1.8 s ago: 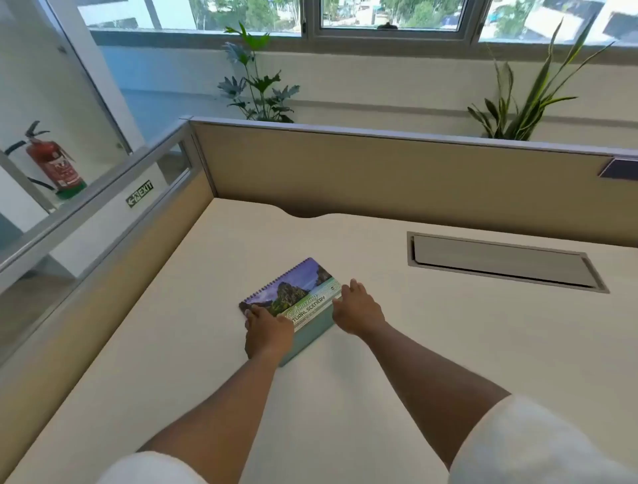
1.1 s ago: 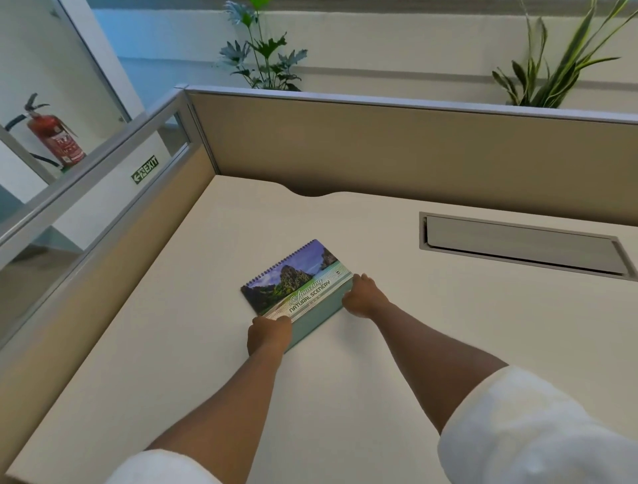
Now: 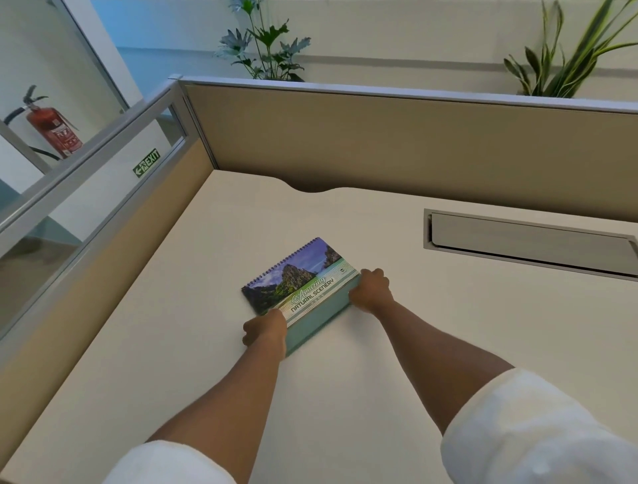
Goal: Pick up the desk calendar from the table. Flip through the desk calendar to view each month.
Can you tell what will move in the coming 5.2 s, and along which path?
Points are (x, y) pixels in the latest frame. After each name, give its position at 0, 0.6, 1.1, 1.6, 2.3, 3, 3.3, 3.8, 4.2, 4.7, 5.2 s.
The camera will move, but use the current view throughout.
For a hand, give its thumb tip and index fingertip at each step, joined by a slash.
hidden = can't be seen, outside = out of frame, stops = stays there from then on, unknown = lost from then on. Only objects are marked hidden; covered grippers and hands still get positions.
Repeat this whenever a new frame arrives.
spiral-bound desk calendar: (301, 292) (295, 265) (306, 269) (312, 275) (311, 275) (313, 277) (313, 278) (319, 284) (312, 279) stops
left hand: (274, 313)/(263, 322) (251, 274)/(262, 287) (238, 249)/(263, 268) (249, 264)/(270, 276) (233, 276)/(261, 292) (244, 294)/(255, 299) (246, 296)/(266, 298) (251, 314)/(253, 301) (262, 315)/(259, 299) (270, 307)/(257, 303) (274, 308)/(266, 311)
right hand: (355, 291)/(362, 282) (346, 286)/(354, 270) (362, 279)/(359, 263) (358, 283)/(360, 272) (366, 289)/(364, 281) (378, 286)/(376, 278) (373, 281)/(377, 290) (387, 256)/(357, 270) (414, 209)/(365, 232) (387, 260)/(382, 258) (367, 277)/(377, 270)

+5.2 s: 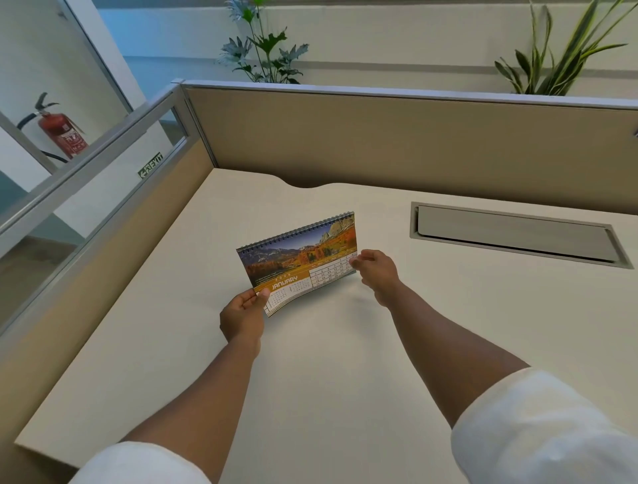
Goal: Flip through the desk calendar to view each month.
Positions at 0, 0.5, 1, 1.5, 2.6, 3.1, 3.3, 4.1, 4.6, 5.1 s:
left hand: (266, 288)/(259, 292) (234, 289)/(254, 291) (257, 283)/(255, 286) (266, 288)/(257, 290) (252, 280)/(253, 284) (261, 287)/(254, 286) (258, 288)/(252, 284) (240, 285)/(246, 280) (254, 282)/(252, 281) (258, 284)/(254, 283)
right hand: (352, 260)/(362, 255) (361, 240)/(348, 259) (394, 182)/(333, 207) (367, 240)/(365, 251) (393, 195)/(329, 208) (387, 207)/(359, 220) (371, 231)/(364, 239) (363, 250)/(353, 255) (396, 188)/(342, 196) (368, 247)/(371, 245)

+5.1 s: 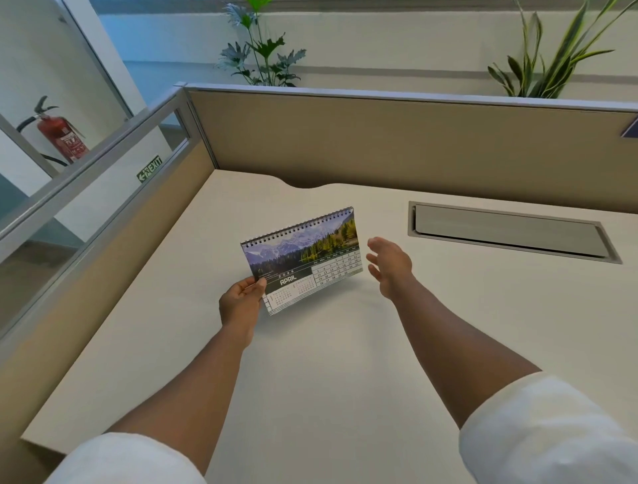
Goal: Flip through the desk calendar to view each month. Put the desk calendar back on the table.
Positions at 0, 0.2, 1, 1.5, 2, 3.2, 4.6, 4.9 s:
left hand: (261, 280)/(258, 279) (261, 279)/(255, 279) (242, 277)/(254, 280) (261, 275)/(255, 279) (264, 281)/(256, 283) (262, 282)/(255, 281) (253, 291)/(248, 279) (260, 289)/(250, 278)
right hand: (369, 243)/(371, 241) (364, 254)/(368, 249) (391, 220)/(343, 237) (388, 189)/(333, 198) (385, 196)/(336, 208) (364, 250)/(374, 244) (388, 182)/(336, 196) (369, 177)/(329, 192)

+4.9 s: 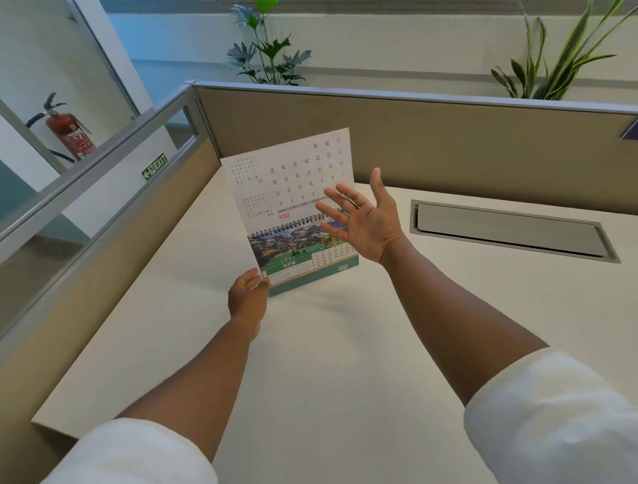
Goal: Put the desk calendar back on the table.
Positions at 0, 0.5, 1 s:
left hand: (265, 281)/(255, 270) (288, 295)/(292, 293) (335, 270)/(337, 268)
right hand: (373, 172)/(334, 186) (350, 215)/(337, 231) (370, 253)/(375, 246)

